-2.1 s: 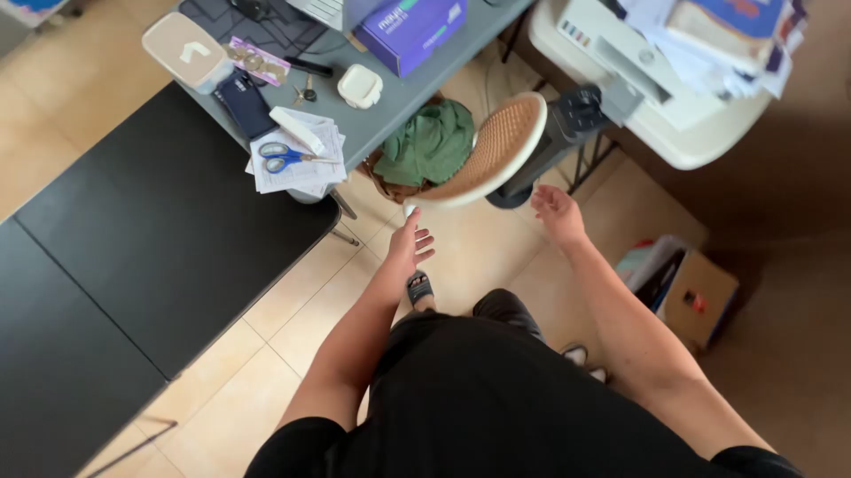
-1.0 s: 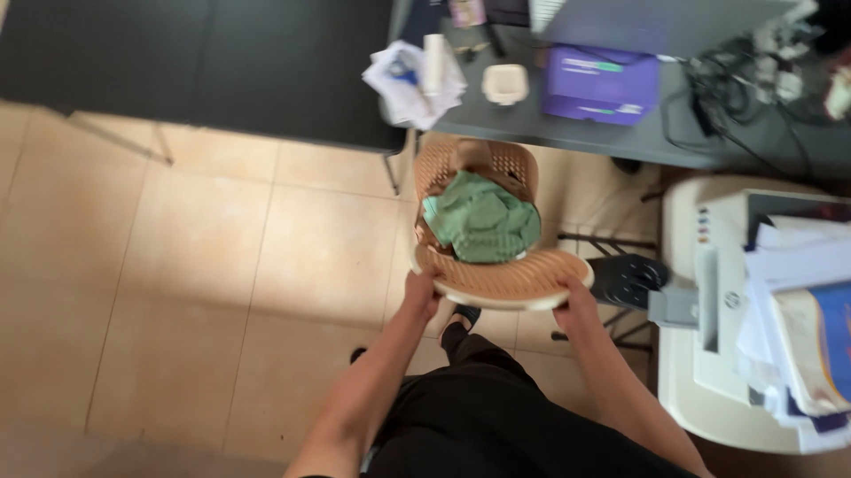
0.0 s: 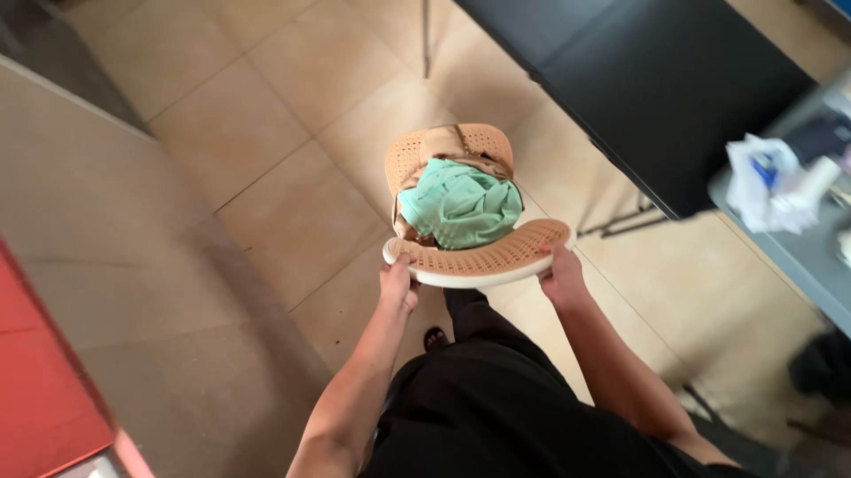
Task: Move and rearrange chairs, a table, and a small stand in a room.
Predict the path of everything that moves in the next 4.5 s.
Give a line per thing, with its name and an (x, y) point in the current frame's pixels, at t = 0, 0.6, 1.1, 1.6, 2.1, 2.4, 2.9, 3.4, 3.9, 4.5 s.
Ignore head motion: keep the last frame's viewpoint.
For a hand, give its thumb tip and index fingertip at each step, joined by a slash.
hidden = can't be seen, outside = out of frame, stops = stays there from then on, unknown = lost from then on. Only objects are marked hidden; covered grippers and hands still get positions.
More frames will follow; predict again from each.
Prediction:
tan and white plastic chair with clothes on its seat: (463, 216) (342, 25) outside outside outside outside outside outside outside outside
left hand: (411, 255)/(407, 248) (292, 57)/(292, 60) outside outside outside outside outside outside outside outside
right hand: (544, 248)/(544, 237) (412, 56)/(417, 57) outside outside outside outside outside outside outside outside

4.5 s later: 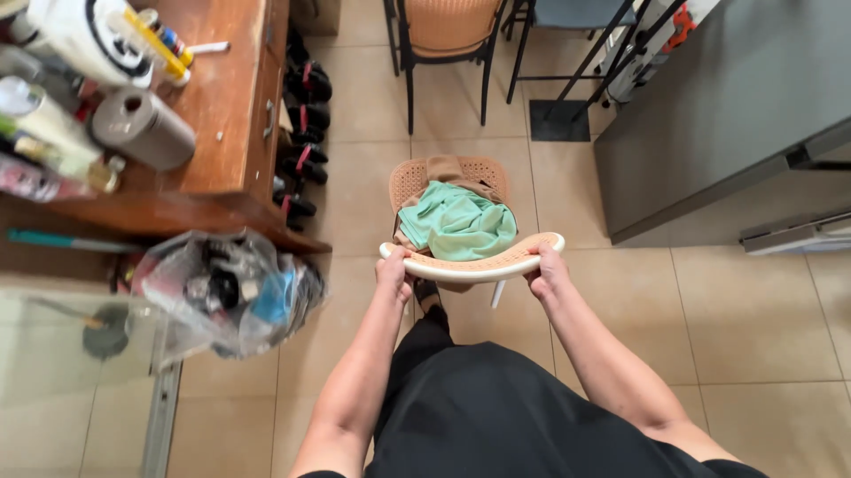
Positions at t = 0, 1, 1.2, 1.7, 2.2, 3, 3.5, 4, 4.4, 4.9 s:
tan and white plastic chair with clothes on its seat: (459, 228) (480, 177) (485, 176) (453, 174) (453, 174) hidden hidden hidden hidden hidden
left hand: (406, 250)/(408, 253) (421, 216)/(419, 208) (428, 214)/(425, 211) (444, 263)/(439, 283) (473, 331)/(455, 338) outside outside outside outside outside
right hand: (533, 251)/(534, 248) (535, 236)/(539, 228) (543, 230)/(542, 225) (554, 297)/(547, 325) (525, 461)/(510, 455) outside outside outside outside outside

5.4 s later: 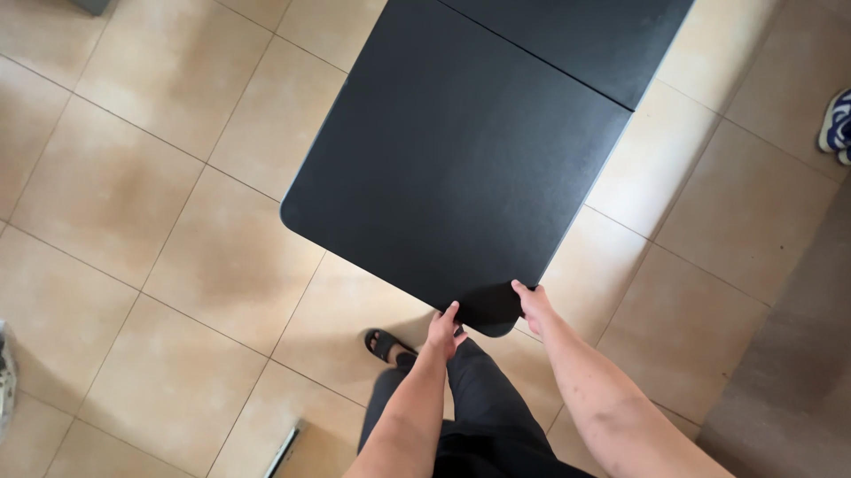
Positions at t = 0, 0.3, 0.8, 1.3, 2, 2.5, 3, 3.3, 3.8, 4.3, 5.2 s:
black folding table: (519, 53) (497, 44) (425, 41) (374, 99) (364, 148) (338, 156) (313, 125) (312, 94) (280, 74) (215, 76) (193, 49)
left hand: (457, 304)/(451, 307) (399, 276)/(399, 280) (268, 247)/(273, 251) (228, 295)/(205, 315) (312, 292)/(328, 293) (258, 279)/(275, 284) (278, 234)/(286, 243) (306, 194)/(309, 209) (253, 174)/(258, 180) (270, 193)/(283, 206) (211, 180)/(225, 194)
right hand: (514, 280)/(522, 286) (465, 271)/(469, 272) (444, 166)/(445, 172) (382, 213)/(381, 219) (390, 251)/(387, 263) (385, 244)/(383, 251) (354, 211)/(352, 221) (353, 194)/(344, 211) (394, 171)/(389, 177) (312, 194)/(299, 208) (361, 138)/(364, 154)

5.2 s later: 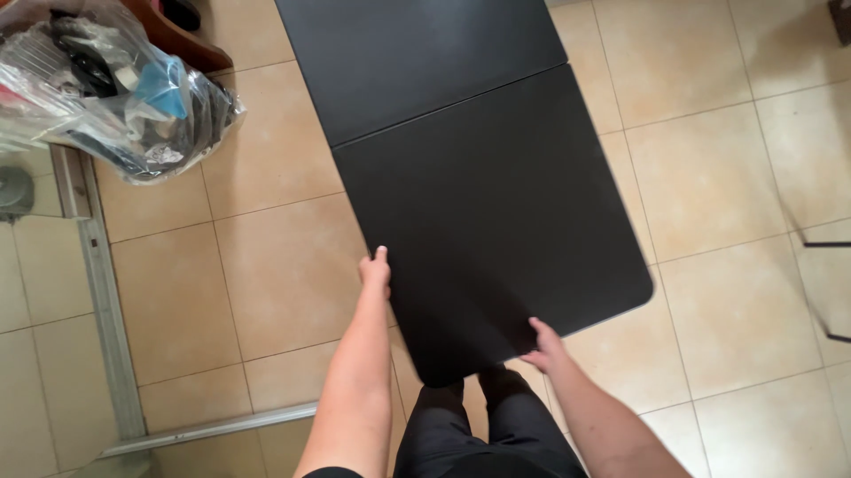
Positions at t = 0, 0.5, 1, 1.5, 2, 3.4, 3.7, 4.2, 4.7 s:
black folding table: (449, 106) (464, 53) (459, 21) outside (610, 25) outside outside outside outside
left hand: (381, 246)/(378, 255) (427, 311)/(417, 318) (419, 296)/(418, 310) (409, 282)/(416, 294) (411, 288)/(408, 301) (478, 408)/(456, 406) (491, 433)/(465, 428) (486, 449)/(458, 434) (474, 444)/(444, 443)
right hand: (530, 316)/(517, 321) (468, 294)/(468, 300) (539, 215)/(548, 226) (540, 212)/(551, 227) (562, 260)/(567, 276) (621, 462)/(606, 468) outside outside outside

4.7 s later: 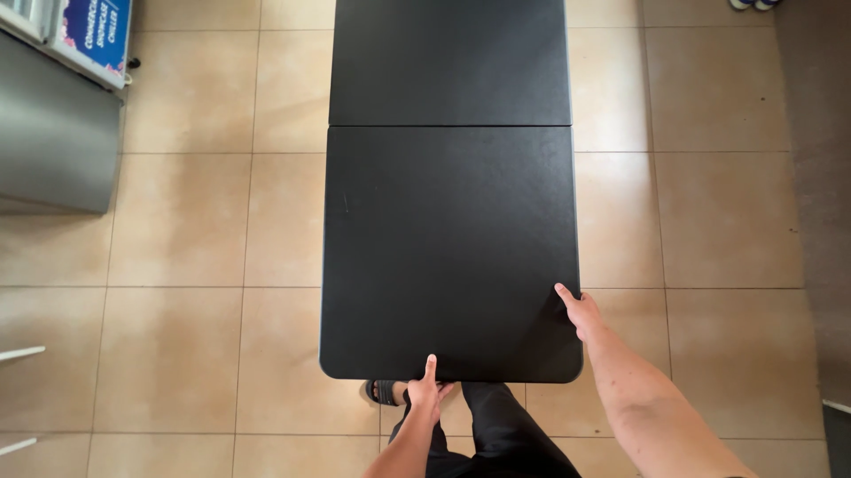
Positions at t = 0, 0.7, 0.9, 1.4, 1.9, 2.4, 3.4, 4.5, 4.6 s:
black folding table: (449, 126) (439, 144) (433, 133) (421, 97) outside stops
left hand: (432, 354)/(433, 377) (404, 374)/(413, 392) (395, 363)/(395, 376) (381, 320)/(385, 321) (371, 333)/(372, 331) (280, 397)/(296, 406) (161, 450)/(180, 452) outside outside
right hand: (558, 285)/(567, 296) (490, 391)/(482, 392) (473, 377)/(466, 378) (464, 334)/(456, 333) (445, 326)/(443, 328) (391, 329)/(403, 339) (257, 262)/(268, 273) outside/(23, 207) outside/(22, 194)

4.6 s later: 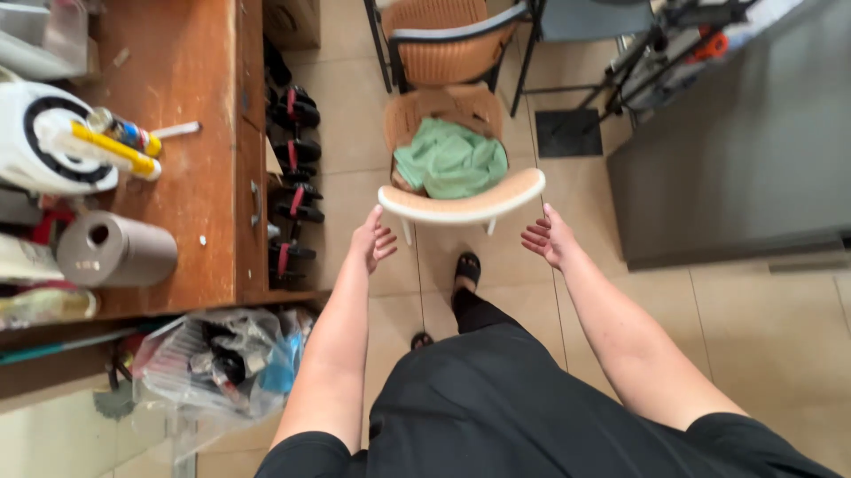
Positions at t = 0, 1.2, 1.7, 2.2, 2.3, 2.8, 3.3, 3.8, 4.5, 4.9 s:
tan and white plastic chair with clothes on its seat: (452, 166) (484, 187) (591, 276) (633, 436) (636, 463) outside outside outside outside outside
left hand: (377, 206)/(383, 220) (414, 227)/(415, 223) (494, 254)/(497, 251) (561, 337)/(559, 336) (570, 357)/(567, 357) outside outside outside outside outside
right hand: (545, 205)/(536, 219) (549, 228)/(543, 221) (605, 348)/(599, 337) outside/(577, 477) outside outside outside outside outside outside

